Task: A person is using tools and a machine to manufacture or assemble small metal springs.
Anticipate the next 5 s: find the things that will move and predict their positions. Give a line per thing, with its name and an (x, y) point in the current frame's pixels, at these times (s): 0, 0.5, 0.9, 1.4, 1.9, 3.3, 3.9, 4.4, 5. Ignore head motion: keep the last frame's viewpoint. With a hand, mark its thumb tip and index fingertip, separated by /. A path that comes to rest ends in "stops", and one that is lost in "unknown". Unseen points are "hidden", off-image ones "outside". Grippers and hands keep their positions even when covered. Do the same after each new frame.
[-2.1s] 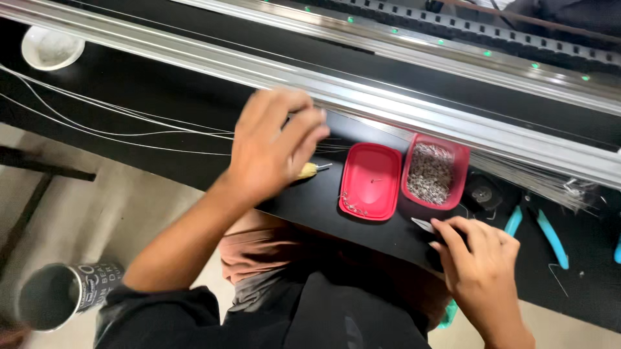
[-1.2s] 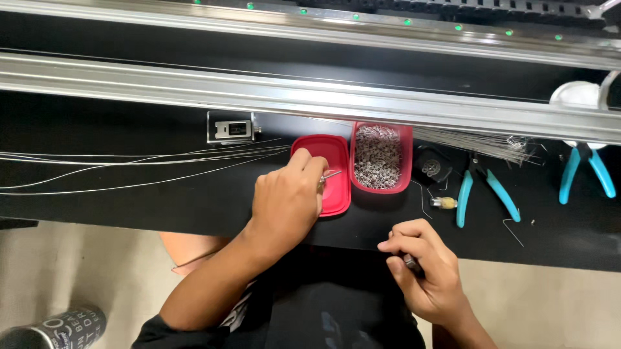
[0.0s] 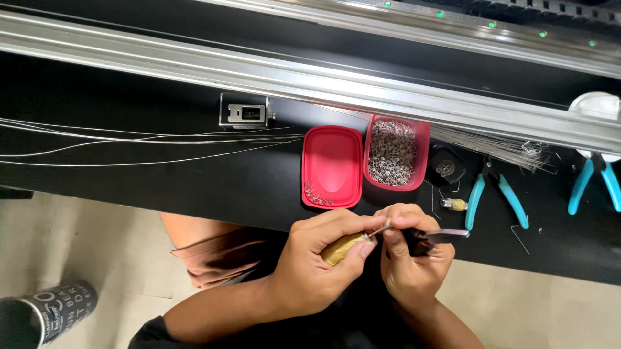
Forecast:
yellow-handled mandrel tool: (346, 247) (329, 240) (326, 240) (351, 226) (327, 241) (337, 210) (334, 202) (346, 209) (315, 202)
dark-handled flat-nose pliers: (435, 238) (380, 235) (366, 230) (367, 234) (363, 234) (407, 231) (405, 236) stops
small metal spring: (387, 226) (361, 222) (358, 224) (357, 224) (356, 224) (361, 205) hidden hidden hidden
left hand: (368, 243)/(381, 222) (348, 234)/(354, 220) (344, 232)/(351, 218) (339, 234)/(354, 223) (345, 233)/(350, 220) (352, 213)/(360, 205) (320, 199)/(316, 200) (332, 192)/(326, 201) (311, 208)/(319, 200)
right hand: (392, 232)/(395, 225) (387, 248)/(372, 211) (374, 241)/(363, 212) (374, 246)/(360, 232) (369, 245)/(357, 221) (411, 243)/(390, 241) (411, 245)/(392, 244) (404, 247)/(392, 242) (389, 248)/(386, 243)

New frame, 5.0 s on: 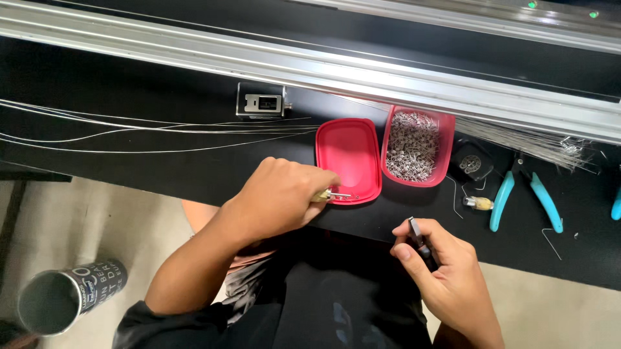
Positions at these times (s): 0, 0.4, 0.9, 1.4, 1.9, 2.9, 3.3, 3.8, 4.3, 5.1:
yellow-handled mandrel tool: (324, 195) (312, 177) (330, 215) (340, 238) (334, 232) (328, 231) (326, 232) (328, 231) (338, 216) (372, 173)
dark-handled flat-nose pliers: (418, 236) (417, 234) (409, 214) (425, 223) (392, 226) (368, 229) (364, 228) (365, 227) (387, 222) (407, 227)
small metal spring: hidden hidden (370, 210) (383, 226) (366, 216) (356, 217) (355, 220) (356, 219) (361, 210) (395, 171)
left hand: (321, 201)/(329, 192) (327, 187)/(328, 178) (362, 211)/(364, 211) (363, 239)/(378, 221) (348, 229)/(357, 212) (337, 229)/(344, 216) (343, 230)/(353, 223) (344, 231)/(347, 216) (352, 216)/(361, 201) (383, 180)/(396, 171)
right hand: (400, 246)/(397, 240) (396, 246)/(395, 238) (373, 214)/(374, 208) (392, 225)/(386, 217) (387, 241)/(377, 214) (372, 238)/(356, 222) (369, 240)/(358, 231) (369, 235)/(359, 234) (390, 234)/(373, 234) (410, 238)/(394, 244)

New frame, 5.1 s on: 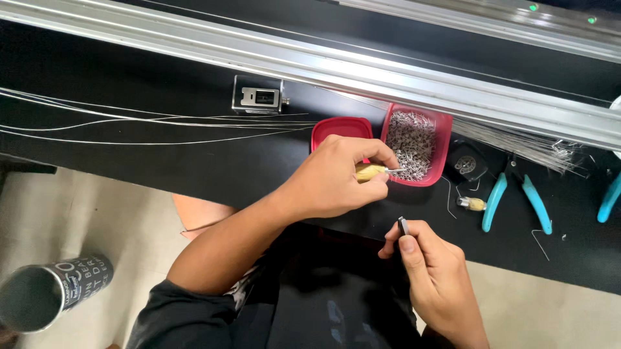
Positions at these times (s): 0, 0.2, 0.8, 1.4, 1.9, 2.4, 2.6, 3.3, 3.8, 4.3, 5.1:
yellow-handled mandrel tool: (370, 173) (371, 173) (352, 201) (354, 221) (341, 235) (337, 227) (337, 227) (335, 229) (329, 227) (331, 229) (332, 233)
dark-handled flat-nose pliers: (403, 228) (404, 229) (404, 228) (429, 215) (428, 228) (381, 222) (370, 221) (366, 226) stops
small metal spring: hidden hidden hidden (380, 213) (383, 222) (366, 211) (362, 213) (359, 216) (358, 214) (360, 218) (359, 220)
left hand: (380, 180)/(393, 172) (380, 180)/(392, 173) (337, 191)/(333, 194) (366, 220)/(369, 213) (361, 234)/(375, 221) (348, 222)/(357, 209) (348, 222)/(354, 211) (346, 223)/(354, 210) (346, 225)/(355, 212) (347, 226)/(352, 211) (346, 228)/(354, 217)
right hand: (405, 238)/(389, 244) (405, 239)/(389, 248) (403, 237)/(389, 244) (388, 218)/(391, 202) (392, 222)/(391, 220) (380, 236)/(375, 211) (378, 234)/(365, 219) (371, 239)/(359, 228) (370, 236)/(361, 227) (375, 235)/(361, 233) (370, 238)/(362, 234)

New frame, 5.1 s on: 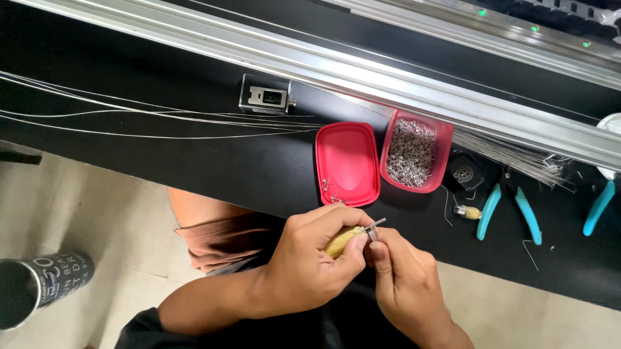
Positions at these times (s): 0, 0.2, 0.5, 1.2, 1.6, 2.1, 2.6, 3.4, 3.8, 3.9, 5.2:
yellow-handled mandrel tool: (345, 239) (348, 240) (351, 240) (347, 238) (345, 235) (343, 233) (343, 241) (348, 237) (350, 218) (348, 208) (325, 195)
dark-handled flat-nose pliers: (373, 236) (378, 234) (377, 235) (377, 237) (375, 229) (378, 230) (413, 254) (381, 231) (426, 230) (424, 231) (408, 202)
small metal spring: (370, 227) (373, 228) (375, 228) (375, 227) (372, 222) (371, 224) (375, 242) (376, 226) (375, 210) (376, 201) hidden
left hand: (360, 235)/(368, 224) (366, 236)/(374, 224) (367, 239)/(373, 225) (365, 236)/(374, 221) (365, 231)/(374, 220) (363, 233)/(370, 221) (357, 245)/(370, 237) (368, 237)/(375, 226) (368, 214)/(372, 208) (368, 199)/(374, 194) (355, 187)/(352, 190)
right hand: (379, 246)/(369, 241) (385, 244)/(373, 245) (382, 244)/(378, 264) (384, 244)/(370, 244) (380, 239)/(369, 246) (388, 240)/(381, 248) (405, 264)/(395, 221) (389, 243)/(381, 230) (436, 237)/(415, 238) (431, 238)/(411, 239) (366, 203)/(372, 193)

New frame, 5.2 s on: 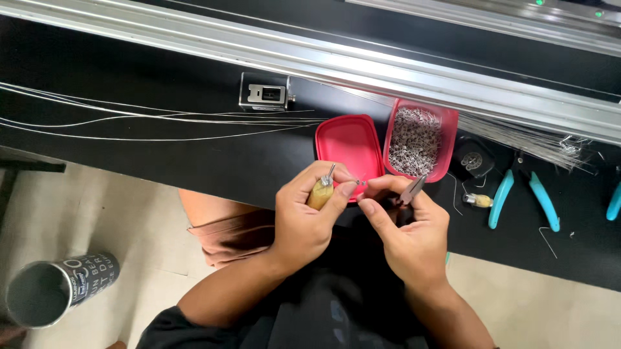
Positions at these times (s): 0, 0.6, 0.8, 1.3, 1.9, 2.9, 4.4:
yellow-handled mandrel tool: (321, 192) (325, 203) (327, 216) (339, 222) (353, 225) (350, 228) (355, 178)
dark-handled flat-nose pliers: (408, 195) (416, 191) (417, 202) (404, 202) (380, 223) (379, 223) (427, 243)
small metal spring: (361, 183) (378, 186) (375, 196) (370, 207) (374, 214) (376, 217) hidden
left hand: (352, 182)/(348, 185) (355, 201)/(339, 168) (352, 210)/(358, 195) (356, 222)/(370, 207) (359, 220)/(371, 207) (365, 227)/(373, 212) (362, 176)/(387, 152)
right hand: (365, 198)/(371, 188) (385, 183)/(382, 182) (385, 195)/(380, 194) (380, 216)/(392, 188) (387, 233)/(374, 220) (385, 233)/(376, 231) (420, 261)/(407, 243)

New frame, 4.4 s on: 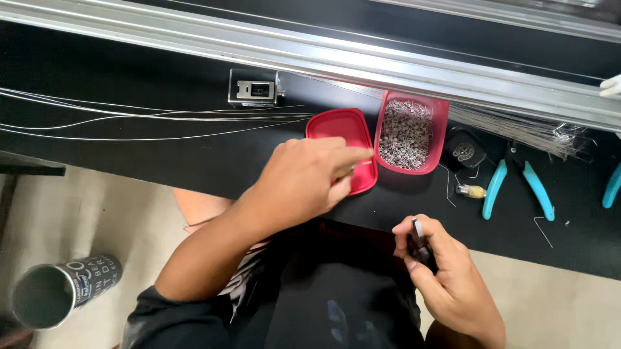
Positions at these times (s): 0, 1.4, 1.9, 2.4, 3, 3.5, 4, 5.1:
yellow-handled mandrel tool: (343, 173) (350, 203) (344, 235) (336, 220) (366, 206) (332, 223) (337, 226) (330, 181)
dark-handled flat-nose pliers: (418, 237) (412, 262) (427, 224) (403, 215) (375, 219) (368, 218) (369, 221) (405, 214)
small metal spring: hidden (380, 217) (388, 219) (368, 208) (364, 208) (361, 208) (365, 213) hidden
left hand: (349, 171)/(374, 145) (383, 213)/(375, 219) (367, 233)/(385, 217) (354, 218)/(366, 204) (363, 229)/(367, 203) (349, 216)/(357, 205) (353, 224)/(359, 209) (329, 182)/(351, 157)
right hand: (411, 254)/(398, 237) (382, 224)/(390, 222) (397, 219)/(396, 218) (379, 244)/(393, 188) (384, 226)/(362, 227) (372, 230)/(361, 215) (375, 233)/(363, 230) (410, 220)/(390, 227)

